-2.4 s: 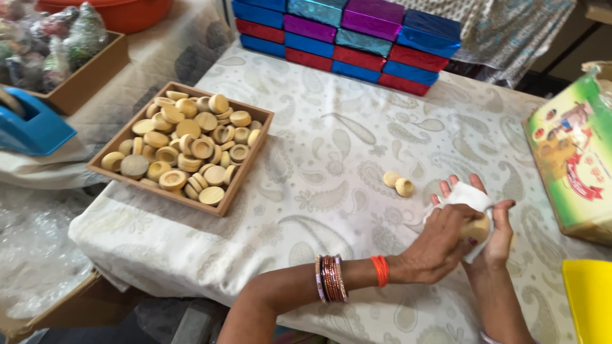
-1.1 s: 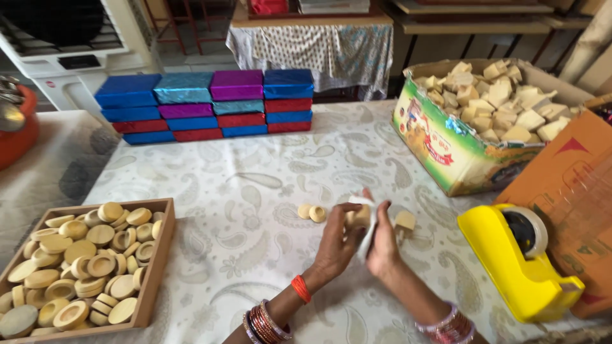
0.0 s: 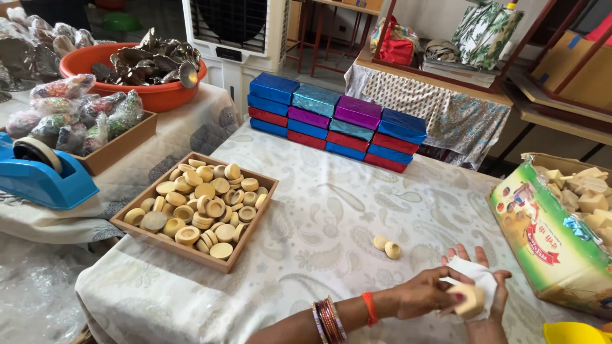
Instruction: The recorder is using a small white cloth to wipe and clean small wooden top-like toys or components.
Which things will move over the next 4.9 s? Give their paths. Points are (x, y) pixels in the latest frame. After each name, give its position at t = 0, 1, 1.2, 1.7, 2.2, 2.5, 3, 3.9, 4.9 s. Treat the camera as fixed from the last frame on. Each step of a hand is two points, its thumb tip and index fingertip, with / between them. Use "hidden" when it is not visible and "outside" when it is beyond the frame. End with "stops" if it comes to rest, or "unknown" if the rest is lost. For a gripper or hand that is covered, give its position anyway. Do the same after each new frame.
small white cloth pouch: (475, 277) (439, 282) (451, 272) (444, 282) (510, 288) (509, 291) (519, 283) (434, 258) (449, 275)
wooden spinning top: (466, 299) (428, 263) (444, 285) (428, 273) (424, 283) (392, 268) stops
wooden spinning top: (492, 297) (492, 297) (492, 297) (492, 297) (492, 297) (492, 297) (465, 285) (420, 258) (435, 290)
left hand: (458, 293)/(464, 281) (428, 269)/(426, 253) (442, 289)/(443, 269) (435, 278)/(435, 266) (414, 287)/(437, 277) (438, 283)/(446, 274) (463, 290)/(449, 276) (416, 256)/(415, 247) (443, 303)/(438, 277)
right hand: (512, 267)/(475, 244) (468, 271)/(452, 252) (490, 268)/(469, 247) (477, 277)/(463, 249) (575, 293)/(545, 259) (583, 301)/(547, 269) (543, 278)/(532, 268) (440, 264)/(425, 243) (485, 276)/(449, 253)

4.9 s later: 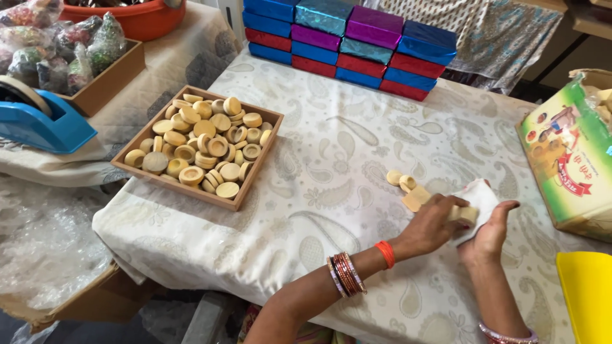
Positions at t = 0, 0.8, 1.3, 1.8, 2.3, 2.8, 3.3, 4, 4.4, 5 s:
small white cloth pouch: (478, 203) (478, 220) (468, 219) (461, 213) (481, 217) (480, 215) (490, 212) (470, 205) (480, 209) (472, 208)
wooden spinning top: (464, 216) (470, 209) (465, 202) (461, 202) (480, 228) (481, 231) (476, 231) (455, 219) (468, 230) (462, 226)
left hand: (470, 229)/(467, 205) (465, 219)/(465, 197) (460, 214)/(460, 193) (450, 204)/(450, 192) (479, 242)/(474, 221) (475, 239)/(473, 218) (472, 228)/(468, 218) (455, 214)/(457, 210) (466, 225)/(467, 220) (462, 221)/(463, 216)
right hand: (519, 204)/(480, 181) (518, 217)/(482, 189) (510, 217)/(475, 189) (503, 214)/(475, 186) (527, 216)/(492, 191) (527, 214)/(501, 188) (534, 211)/(516, 183) (493, 204)/(491, 179) (517, 198)/(503, 176) (512, 200)/(492, 178)

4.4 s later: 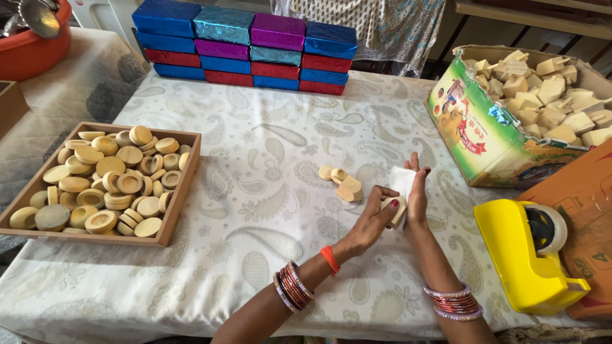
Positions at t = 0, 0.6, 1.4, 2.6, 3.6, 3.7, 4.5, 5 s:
small white cloth pouch: (402, 186) (396, 187) (389, 184) (412, 179) (412, 182) (409, 181) (388, 188) (377, 189)
wooden spinning top: (393, 208) (389, 206) (379, 197) (398, 200) (402, 207) (396, 202) (381, 193) (373, 193)
left hand: (393, 203)/(394, 198) (390, 201)/(391, 196) (382, 191)/(383, 187) (407, 211)/(404, 191) (406, 215)/(406, 195) (402, 210)/(402, 191) (383, 198)/(385, 187) (376, 192)/(378, 187)
right hand: (425, 170)/(414, 152) (423, 173)/(407, 157) (418, 178)/(403, 156) (446, 178)/(427, 156) (449, 176)/(429, 154) (442, 178)/(423, 157) (396, 189)/(395, 154) (382, 194)/(384, 157)

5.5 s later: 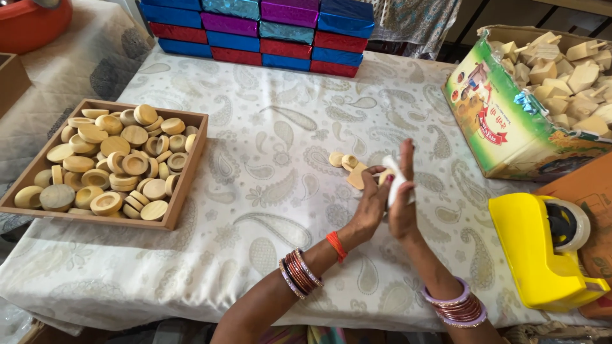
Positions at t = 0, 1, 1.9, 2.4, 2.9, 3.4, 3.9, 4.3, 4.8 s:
small white cloth pouch: (396, 181) (393, 174) (401, 181) (389, 187) (378, 186) (387, 182) (409, 176) (415, 211) (403, 180)
wooden spinning top: (385, 177) (384, 184) (390, 185) (379, 178) (378, 184) (378, 189) (394, 189) (406, 201) (391, 181)
left hand: (390, 180)/(389, 172) (386, 186)/(385, 181) (388, 186)/(385, 179) (381, 178)/(377, 171) (379, 180)/(376, 175) (387, 188)/(391, 185) (403, 206)/(399, 174) (400, 207)/(406, 178) (395, 185)/(398, 177)
right hand: (422, 182)/(414, 141) (420, 171)/(402, 149) (421, 178)/(409, 152) (408, 182)/(398, 153) (392, 193)/(392, 155) (401, 183)/(399, 150) (419, 168)/(397, 159) (413, 167)/(387, 169) (410, 179)/(401, 151)

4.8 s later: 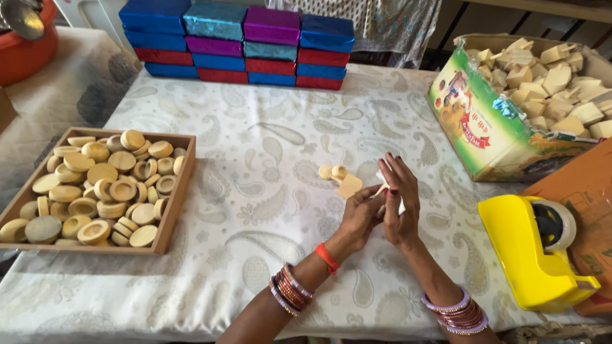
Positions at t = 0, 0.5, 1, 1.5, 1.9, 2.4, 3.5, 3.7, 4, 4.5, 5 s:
small white cloth pouch: (390, 189) (382, 197) (399, 184) (410, 195) (400, 208) (404, 206) (411, 210) (409, 212) (415, 212) (415, 212) (420, 222)
wooden spinning top: (382, 190) (370, 184) (386, 189) (391, 194) (361, 183) (374, 195) (375, 196) (375, 197) (387, 208) (387, 211) (403, 215)
left hand: (386, 193)/(388, 186) (376, 191)/(372, 181) (386, 196)/(382, 183) (384, 190)/(387, 183) (373, 175)/(365, 176) (382, 196)/(370, 184) (386, 198)/(379, 196) (385, 200)/(380, 197) (392, 214)/(392, 202) (394, 220)/(393, 188) (418, 212)/(417, 175)
right hand: (397, 187)/(387, 161) (380, 196)/(380, 165) (406, 178)/(390, 163) (433, 164)/(402, 153) (423, 170)/(433, 158) (405, 191)/(420, 171) (425, 197)/(421, 190) (425, 209)/(422, 202) (424, 203)/(420, 194) (419, 193)/(415, 188) (419, 200)/(414, 192)

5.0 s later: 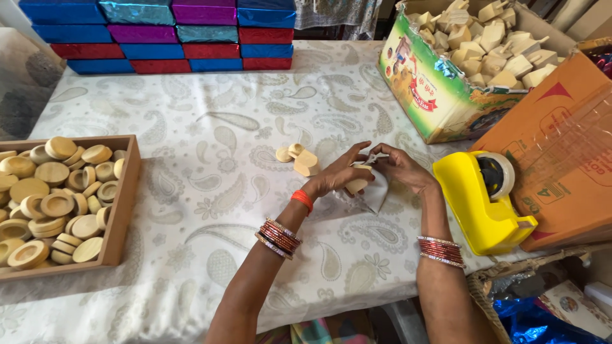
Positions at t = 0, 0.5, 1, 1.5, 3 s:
small white cloth pouch: (373, 186) (372, 185) (372, 185) (367, 189) (378, 172)
wooden spinning top: (357, 182) (352, 178) (339, 182) (335, 188) (319, 185)
left hand: (370, 177)/(368, 141) (365, 171)/(362, 151) (353, 176)/(359, 172) (348, 180)/(349, 186) (323, 236)/(313, 189)
right hand: (373, 165)/(368, 158) (372, 160)/(370, 155) (370, 162)/(370, 158) (363, 168)/(366, 160) (347, 222)/(348, 188)

